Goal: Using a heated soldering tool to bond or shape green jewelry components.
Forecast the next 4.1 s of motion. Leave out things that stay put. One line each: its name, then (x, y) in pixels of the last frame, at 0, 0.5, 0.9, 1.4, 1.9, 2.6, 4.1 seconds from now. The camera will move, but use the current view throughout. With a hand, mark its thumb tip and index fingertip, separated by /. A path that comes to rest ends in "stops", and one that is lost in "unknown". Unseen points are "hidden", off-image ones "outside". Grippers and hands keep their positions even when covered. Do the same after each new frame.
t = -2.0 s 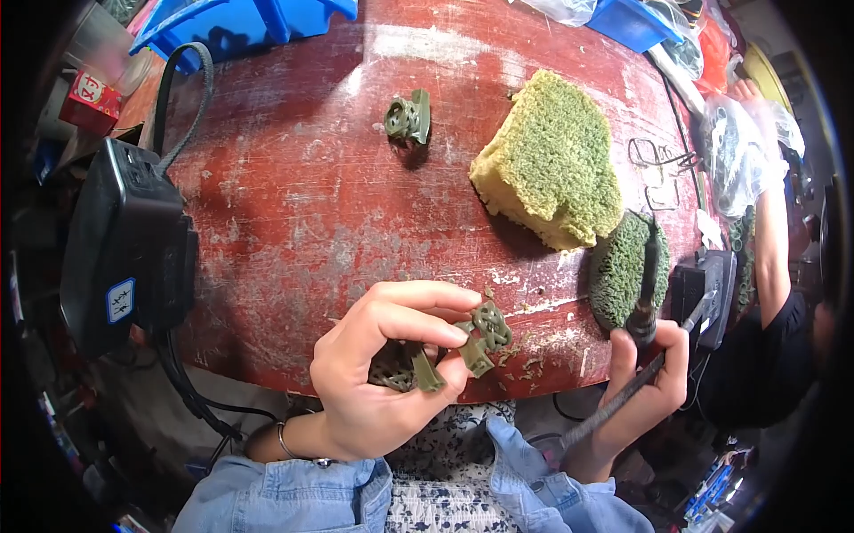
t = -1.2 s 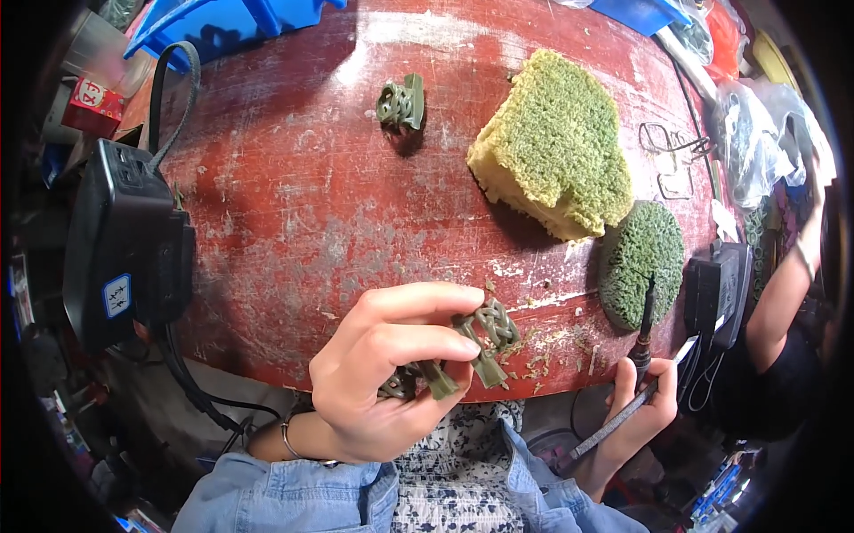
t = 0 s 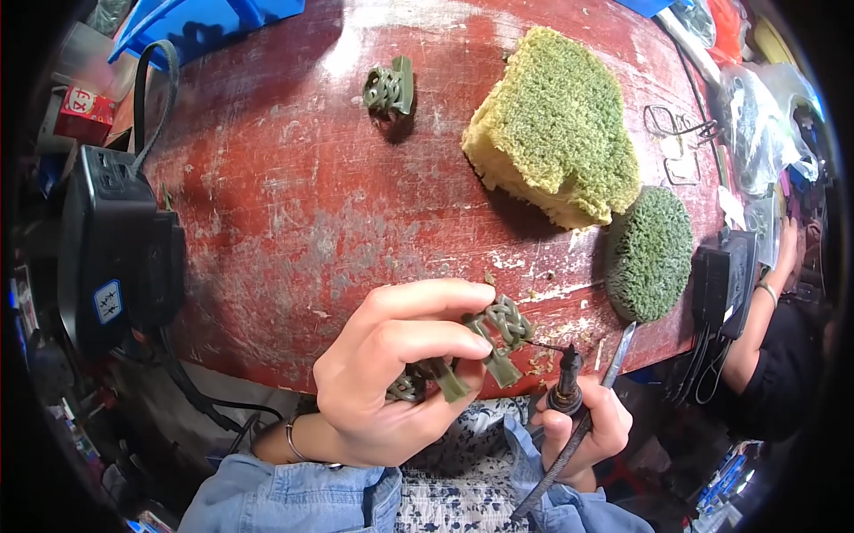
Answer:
black soldering iron: (566, 390) (566, 390) (567, 390) (569, 391) (565, 390) (569, 390) (603, 389)
green openwork wax piece: (500, 336) (501, 336) (501, 335) (502, 335) (500, 336) (502, 336) (515, 365)
bunch of green wax pieces: (424, 380) (425, 379) (425, 379) (426, 378) (426, 378) (425, 379) (395, 360)

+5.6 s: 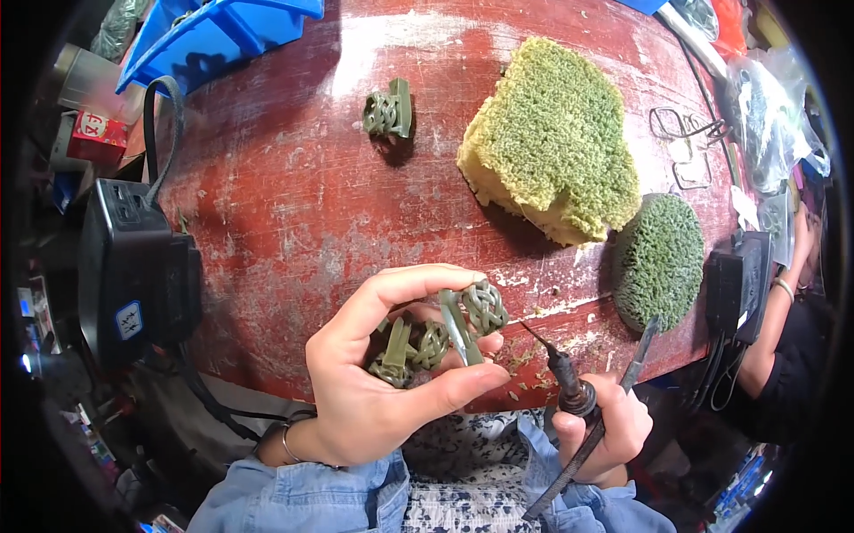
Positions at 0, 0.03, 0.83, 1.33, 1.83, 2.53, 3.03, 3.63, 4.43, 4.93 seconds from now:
black soldering iron: (574, 392) (574, 392) (651, 358) (651, 350) (649, 353) (655, 350) (656, 347) (655, 348) (567, 394) (569, 393)
flat metal scraper blade: (598, 429) (598, 429) (646, 417) (645, 416) (651, 413) (655, 412) (656, 410) (657, 410) (585, 440) (589, 438)
green openwork wax piece: (472, 316) (473, 316) (468, 329) (470, 331) (470, 333) (467, 330) (470, 330) (472, 330) (496, 327) (500, 327)
bunch of green wax pieces: (407, 349) (408, 349) (413, 364) (417, 367) (415, 366) (411, 364) (414, 364) (417, 363) (430, 366) (433, 367)
left hand: (500, 373)/(469, 275) (501, 373)/(470, 275) (500, 378)/(457, 287) (500, 378)/(447, 285) (496, 378)/(450, 291) (489, 379)/(440, 284) (492, 376)/(445, 285) (497, 376)/(451, 288) (494, 371)/(469, 291) (512, 377)/(482, 291)
right hand: (530, 418)/(577, 379) (530, 418)/(576, 378) (631, 369)/(646, 367) (628, 366)/(646, 363) (629, 368)/(644, 366) (639, 362)/(645, 363) (641, 360)/(644, 365) (642, 360)/(644, 364) (544, 417)/(555, 393) (547, 415)/(556, 390)

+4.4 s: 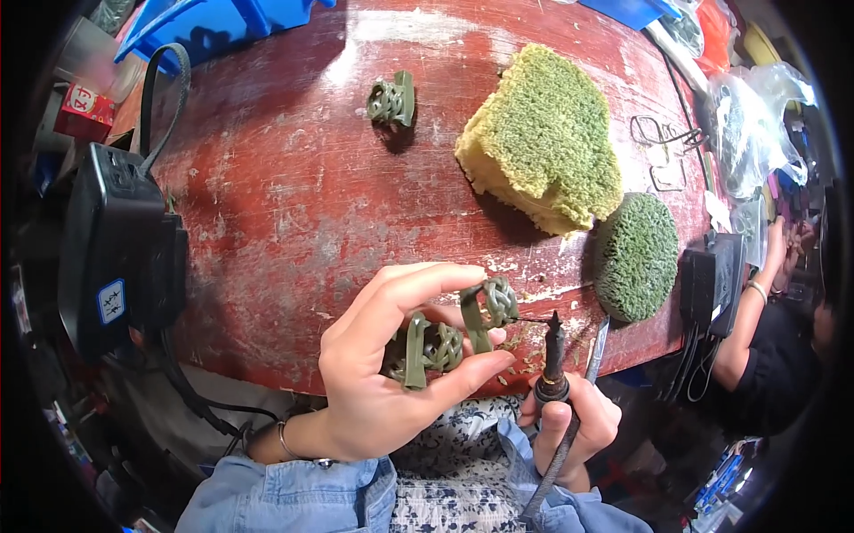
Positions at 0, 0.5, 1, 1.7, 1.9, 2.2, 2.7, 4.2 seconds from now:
left hand: (485, 354)/(465, 274) (504, 359)/(477, 273) (494, 360)/(469, 272) stops

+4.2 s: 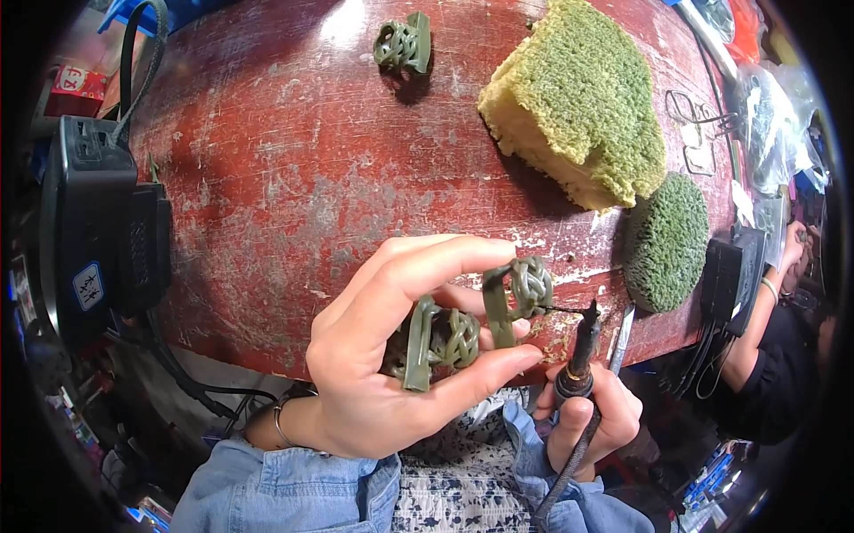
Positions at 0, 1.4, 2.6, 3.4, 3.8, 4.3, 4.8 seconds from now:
black soldering iron: (576, 376) (574, 372) (570, 374) (602, 366) (615, 368) (577, 382) (575, 378)
flat metal scraper blade: (595, 416) (594, 414) (594, 413) (609, 427) (610, 429) (598, 418) (596, 418)
green openwork wax piece: (516, 294) (508, 292) (502, 284) (503, 312) (510, 328) (509, 315) (512, 312)
left hand: (511, 353)/(487, 245) (510, 353)/(479, 252) (502, 349)/(466, 238) (520, 385)/(479, 258) (522, 399)/(482, 273) (531, 382)/(481, 274) (529, 386)/(474, 269)
right hand: (551, 395)/(559, 370) (543, 394)/(561, 370) (539, 399)/(558, 372) (518, 407)/(560, 337) (521, 409)/(566, 328) (535, 401)/(569, 372) (538, 399)/(568, 371)

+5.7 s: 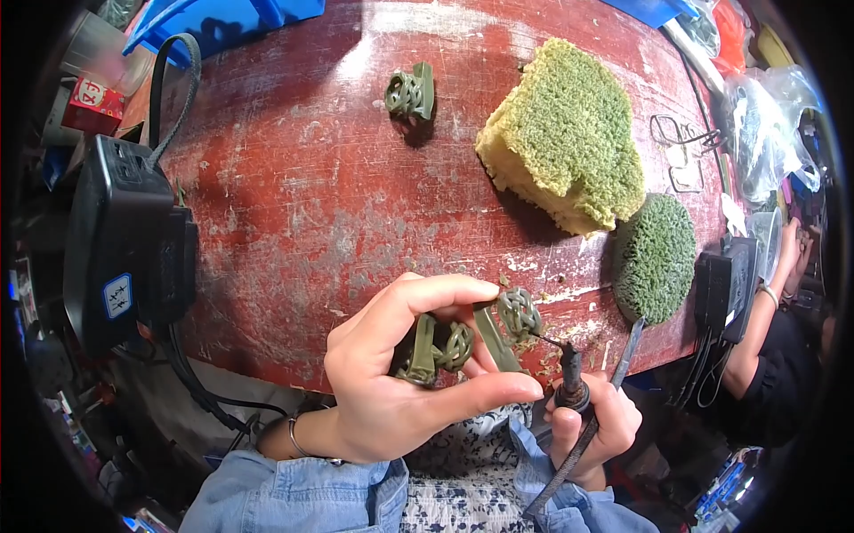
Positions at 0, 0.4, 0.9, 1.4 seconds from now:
black soldering iron: (573, 389) (575, 389) (589, 398) (614, 357)
flat metal scraper blade: (594, 424) (595, 424) (602, 426) (613, 412)

